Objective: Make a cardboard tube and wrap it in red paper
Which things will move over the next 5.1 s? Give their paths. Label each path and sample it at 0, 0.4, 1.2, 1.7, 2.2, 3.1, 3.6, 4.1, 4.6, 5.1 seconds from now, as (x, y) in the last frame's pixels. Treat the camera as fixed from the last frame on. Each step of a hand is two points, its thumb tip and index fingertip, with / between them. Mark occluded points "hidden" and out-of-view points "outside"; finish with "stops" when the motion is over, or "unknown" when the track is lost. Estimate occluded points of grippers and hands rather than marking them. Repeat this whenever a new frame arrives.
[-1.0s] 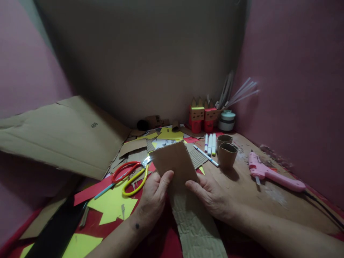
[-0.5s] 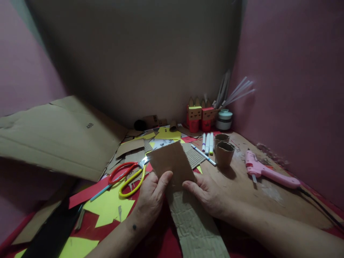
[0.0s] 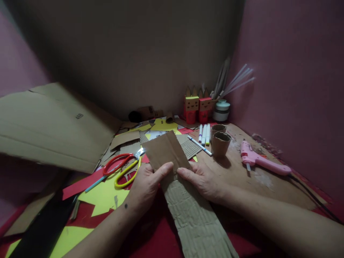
left hand: (173, 164)/(176, 161) (171, 160)/(174, 153) (173, 161)/(175, 163) (173, 162)/(175, 159) (169, 161)/(175, 158) (170, 165)/(174, 164) (171, 160)/(175, 158) (171, 162)/(177, 164) (174, 162)/(177, 173) (174, 162)/(177, 176)
right hand: (177, 170)/(172, 177) (175, 182)/(170, 179) (177, 173)/(173, 178) (179, 170)/(172, 175) (178, 170)/(171, 174) (176, 179)/(171, 184) (177, 175)/(177, 183) (182, 187)/(169, 184) (179, 195)/(167, 191) (176, 183)/(167, 187)

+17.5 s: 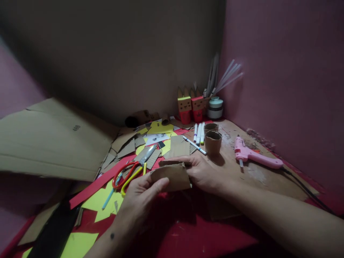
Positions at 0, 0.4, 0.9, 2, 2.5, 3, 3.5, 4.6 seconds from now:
corrugated cardboard strip: (173, 176) (178, 179) (174, 188) (173, 190) (162, 169) (166, 170) (169, 168) (168, 167)
left hand: (170, 178)/(174, 176) (175, 173)/(180, 179) (168, 181)/(170, 192) (166, 176)/(173, 182) (151, 164)/(160, 168) (158, 169)/(165, 171) (160, 169)/(162, 178) (167, 172)/(171, 178)
right hand: (176, 177)/(162, 168) (174, 175)/(163, 166) (169, 188)/(157, 174) (174, 188)/(165, 185) (174, 163)/(176, 171) (169, 173)/(170, 173) (173, 173)/(173, 174) (169, 178)/(167, 175)

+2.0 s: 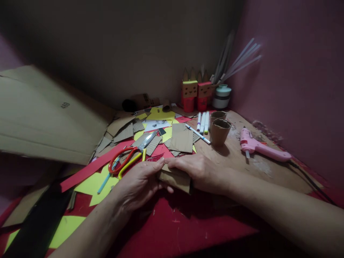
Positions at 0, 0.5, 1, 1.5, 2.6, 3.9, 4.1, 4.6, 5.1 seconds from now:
corrugated cardboard strip: (176, 178) (165, 155) (169, 157) (172, 155) (173, 153) (168, 158) (168, 160) (165, 154) (168, 156)
left hand: (169, 162)/(177, 169) (153, 149)/(162, 154) (161, 155)/(168, 157) (163, 155)/(165, 165) (171, 159)/(175, 166) (168, 156)/(172, 161) (168, 158)/(169, 166) (161, 152)/(166, 153) (168, 157)/(173, 156)
right hand: (177, 176)/(167, 173) (179, 149)/(180, 158) (173, 160)/(173, 160) (176, 160)/(176, 162) (174, 165)/(172, 162) (178, 168)/(165, 147) (174, 168)/(165, 154) (174, 159)/(174, 158) (173, 161)/(167, 161)

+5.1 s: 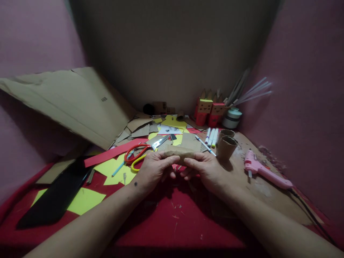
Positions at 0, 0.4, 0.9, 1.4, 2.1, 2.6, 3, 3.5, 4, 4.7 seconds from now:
corrugated cardboard strip: (180, 156) (183, 156) (182, 156) (181, 160) (181, 160) (183, 153) (189, 146) (186, 152) stops
left hand: (180, 156)/(184, 157) (179, 153)/(183, 154) (178, 152)/(183, 155) (178, 154)/(184, 156) (177, 152)/(184, 158) (176, 156)/(182, 157) (170, 156)/(171, 145) (177, 161)/(178, 165) (177, 160)/(176, 165) (185, 160)/(188, 160)
right hand: (184, 161)/(178, 160) (184, 158)/(179, 156) (184, 158)/(183, 161) (185, 157)/(180, 159) (186, 156)/(184, 163) (185, 161)/(180, 156) (193, 156)/(187, 150) (193, 159)/(185, 156) (192, 158)/(186, 154) (187, 157)/(182, 154)

